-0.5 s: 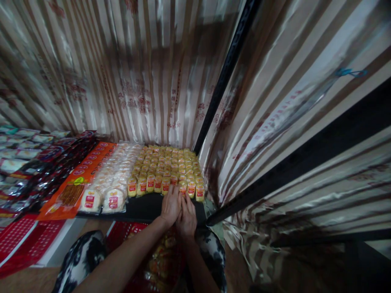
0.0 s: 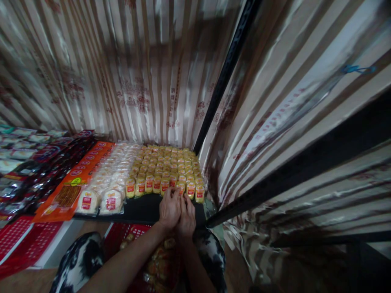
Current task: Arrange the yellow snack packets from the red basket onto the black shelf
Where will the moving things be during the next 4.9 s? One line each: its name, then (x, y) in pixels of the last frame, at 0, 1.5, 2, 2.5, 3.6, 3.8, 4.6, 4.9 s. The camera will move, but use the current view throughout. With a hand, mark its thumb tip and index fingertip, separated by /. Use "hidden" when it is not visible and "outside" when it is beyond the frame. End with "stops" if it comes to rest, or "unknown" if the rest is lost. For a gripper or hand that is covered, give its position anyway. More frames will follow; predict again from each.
yellow snack packet with red label: hidden hidden hidden hidden (144, 239) (144, 237) (169, 195) (172, 193)
left hand: (179, 198)/(181, 190) (153, 234)/(160, 235) unknown
right hand: (179, 207)/(180, 196) (166, 223)/(163, 219) (155, 247)/(153, 247) (158, 253)/(154, 255) unknown

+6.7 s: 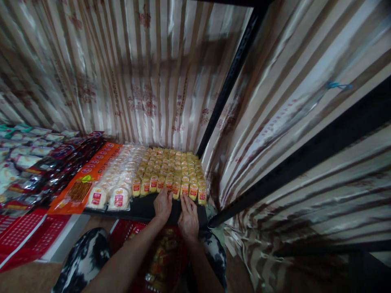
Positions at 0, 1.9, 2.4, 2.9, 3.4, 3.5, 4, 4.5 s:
yellow snack packet with red label: hidden hidden hidden (151, 239) (157, 231) (157, 227) (164, 204) (161, 191)

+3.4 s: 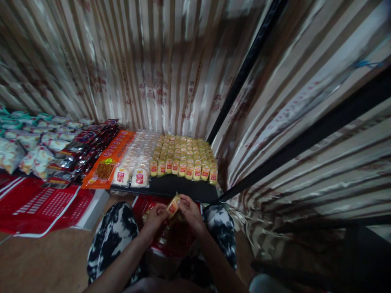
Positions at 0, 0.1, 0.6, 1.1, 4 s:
yellow snack packet with red label: (173, 206) (174, 202) (178, 184) (175, 172) (174, 171)
left hand: (171, 211)/(166, 210) (172, 208)/(168, 206) (174, 187)/(174, 181) (171, 174)/(171, 171) unknown
right hand: (177, 201)/(178, 197) (177, 200)/(179, 196) (180, 187)/(179, 181) (182, 180)/(179, 173) (170, 219)/(166, 219)

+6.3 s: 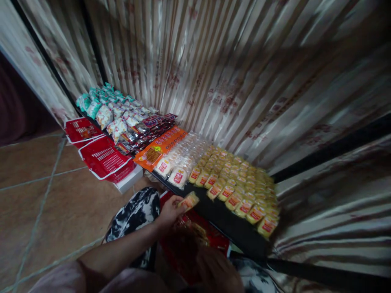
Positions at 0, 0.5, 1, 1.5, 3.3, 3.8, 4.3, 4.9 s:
yellow snack packet with red label: (188, 202) (204, 200) (197, 183) (195, 179) stops
left hand: (190, 206)/(185, 203) (201, 205)/(198, 201) (194, 186)/(193, 181) (190, 188)/(193, 183) unknown

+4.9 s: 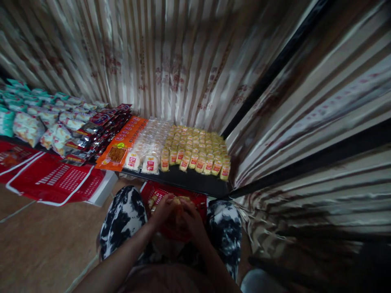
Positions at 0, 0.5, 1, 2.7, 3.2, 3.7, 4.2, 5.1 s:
yellow snack packet with red label: (178, 200) (182, 195) (179, 169) (173, 163) stops
left hand: (175, 203)/(176, 197) (179, 192)/(175, 191) (175, 182)/(178, 175) (173, 198)/(180, 194) (164, 208)/(162, 209) unknown
right hand: (182, 211)/(180, 201) (190, 197)/(192, 190) (183, 169)/(182, 163) (189, 188)/(184, 185) (168, 207)/(164, 205) unknown

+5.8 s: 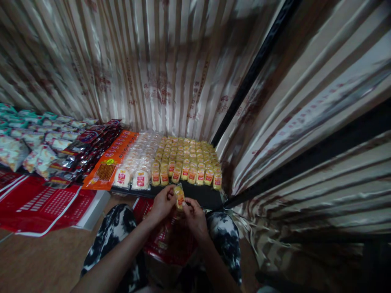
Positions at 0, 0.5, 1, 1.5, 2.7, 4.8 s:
yellow snack packet with red label: (179, 198) (187, 180) (185, 177) stops
left hand: (176, 197)/(177, 188) (182, 183)/(184, 173) (178, 186)/(183, 181) (175, 185)/(180, 176) (172, 202)/(178, 194) unknown
right hand: (184, 203)/(182, 201) (188, 186)/(190, 183) (187, 182)/(188, 184) stops

